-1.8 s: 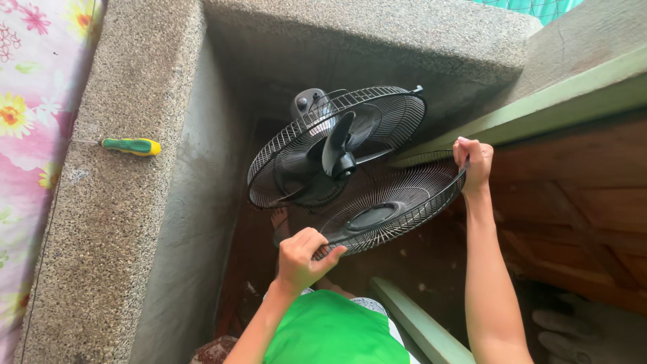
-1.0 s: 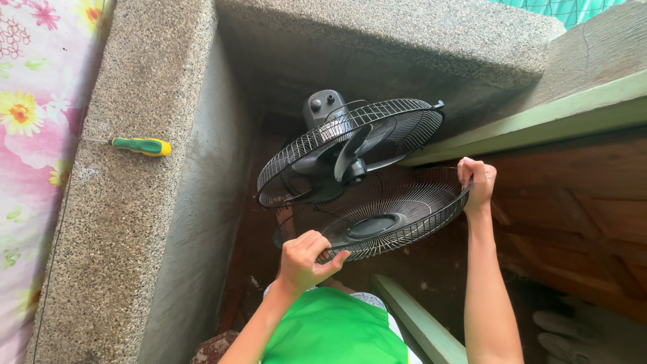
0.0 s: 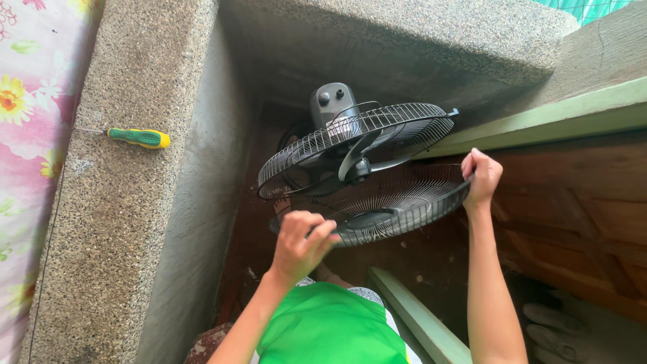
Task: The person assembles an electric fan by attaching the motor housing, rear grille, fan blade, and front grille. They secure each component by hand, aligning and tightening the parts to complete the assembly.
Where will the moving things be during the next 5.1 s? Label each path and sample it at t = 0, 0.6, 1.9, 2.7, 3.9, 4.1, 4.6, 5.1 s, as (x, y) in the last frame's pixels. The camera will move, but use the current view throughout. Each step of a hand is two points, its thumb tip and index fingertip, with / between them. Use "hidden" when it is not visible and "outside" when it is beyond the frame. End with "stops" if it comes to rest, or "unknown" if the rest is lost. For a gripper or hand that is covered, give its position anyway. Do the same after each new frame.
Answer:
black wire front fan grille: (376, 210) (362, 171) (359, 192) (360, 174) (365, 172) (363, 170) (372, 168) (372, 166)
left hand: (337, 235)/(331, 224) (299, 171)/(282, 158) (255, 179)/(257, 181) (257, 185)/(257, 181) (310, 167)/(297, 149) (403, 144)/(394, 115) (415, 128)/(407, 124) (416, 126)/(404, 124)
right hand: (477, 151)/(469, 173) (468, 109)/(466, 112) (469, 137)/(465, 150) (471, 124)/(463, 136) (452, 123)/(449, 123) (453, 122)/(452, 123) (456, 112)/(445, 121) (453, 112)/(440, 116)

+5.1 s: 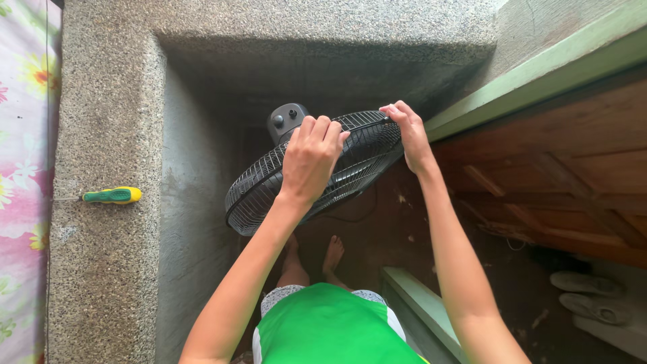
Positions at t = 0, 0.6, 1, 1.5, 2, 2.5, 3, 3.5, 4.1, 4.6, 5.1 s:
black wire front fan grille: (323, 179) (319, 181) (302, 196) (298, 199) (301, 196) (318, 187) (318, 189) (317, 188) (345, 187) (343, 192) (333, 186)
black electric stand fan: (309, 158) (305, 159) (288, 172) (280, 175) (281, 174) (301, 164) (302, 165) (303, 165) (329, 164) (327, 162) (329, 157)
left hand: (347, 134)/(336, 135) (346, 134)/(336, 126) (256, 209)/(234, 198) (244, 210)/(230, 201) (243, 204)/(239, 197) (233, 222)/(242, 216) (222, 225)/(246, 223) (228, 222)/(248, 233) (353, 150)/(347, 128) (392, 162)/(378, 112) (381, 175)/(379, 132)
right hand: (392, 109)/(383, 114) (389, 105)/(390, 112) (322, 139)/(324, 137) (261, 195)/(272, 180) (256, 188)/(269, 174) (262, 189)/(276, 178) (254, 187)/(270, 176) (254, 185)/(270, 178) (370, 121)/(372, 118) (412, 146)/(398, 146) (400, 168)/(382, 164)

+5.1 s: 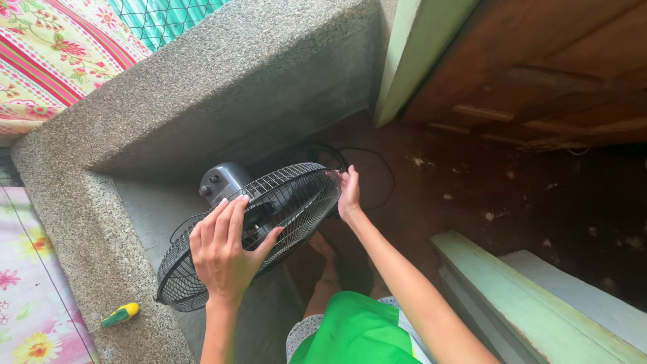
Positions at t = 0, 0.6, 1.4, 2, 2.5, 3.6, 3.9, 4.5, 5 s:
black wire front fan grille: (265, 239) (261, 242) (267, 238) (260, 235) (254, 244) (247, 263) (249, 262) (250, 271) (263, 261)
black electric stand fan: (248, 215) (245, 218) (246, 216) (238, 216) (231, 227) (222, 250) (225, 250) (226, 256) (238, 245)
left hand: (275, 227)/(241, 198) (278, 224)/(241, 198) (194, 244)/(187, 224) (187, 238)/(182, 225) (145, 272)/(154, 260) (217, 255)/(200, 260) (217, 251)/(200, 255) (229, 250)/(211, 240) (202, 264)/(210, 256)
right hand: (350, 167)/(331, 172) (340, 169)/(329, 174) (342, 167)/(324, 173) (337, 158)/(320, 168) (323, 133)/(319, 134) (282, 168)/(288, 170) (278, 167)/(275, 164) (285, 185)/(283, 182) (307, 170)/(330, 186)

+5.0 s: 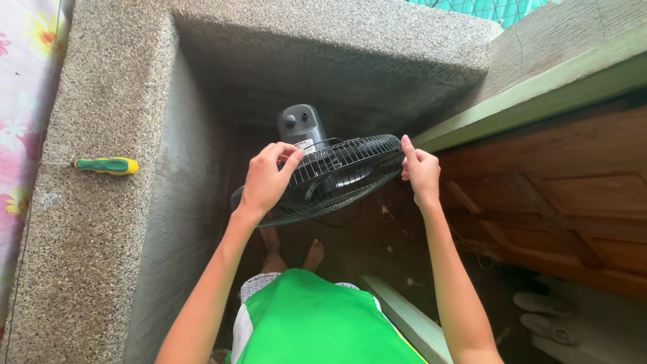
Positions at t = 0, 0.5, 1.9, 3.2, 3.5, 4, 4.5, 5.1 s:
left hand: (299, 152)/(296, 153) (316, 146)/(312, 150) (241, 209)/(260, 217) (233, 212)/(252, 198) (234, 218)/(253, 206) (241, 217)/(261, 208) (202, 176)/(215, 160) (352, 163)/(338, 111)
right hand: (404, 141)/(405, 166) (406, 138)/(397, 156) (403, 168)/(382, 173) (431, 127)/(405, 135) (422, 122)/(398, 128) (384, 153)/(383, 139) (396, 110)/(387, 109) (458, 160)/(435, 106)

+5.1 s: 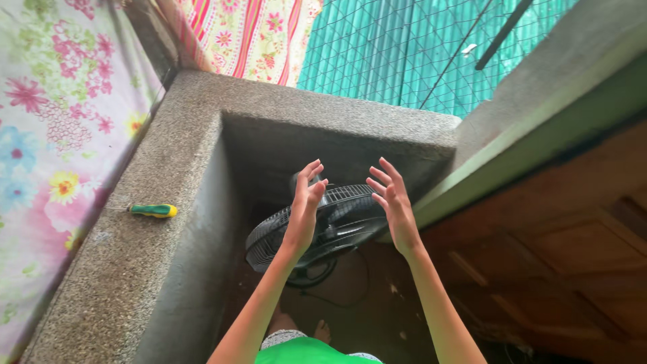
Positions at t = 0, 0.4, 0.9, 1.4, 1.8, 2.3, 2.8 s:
left hand: (319, 187)/(316, 163) (330, 201)/(325, 174) (335, 206)/(328, 179) (297, 201)/(312, 241) (296, 201)/(307, 241) (298, 197)/(307, 237) (294, 203)/(305, 243)
right hand: (392, 188)/(383, 161) (399, 209)/(389, 177) (392, 215)/(386, 184) (422, 209)/(401, 238) (421, 210)/(405, 240) (422, 203)/(406, 235) (434, 208)/(411, 239)

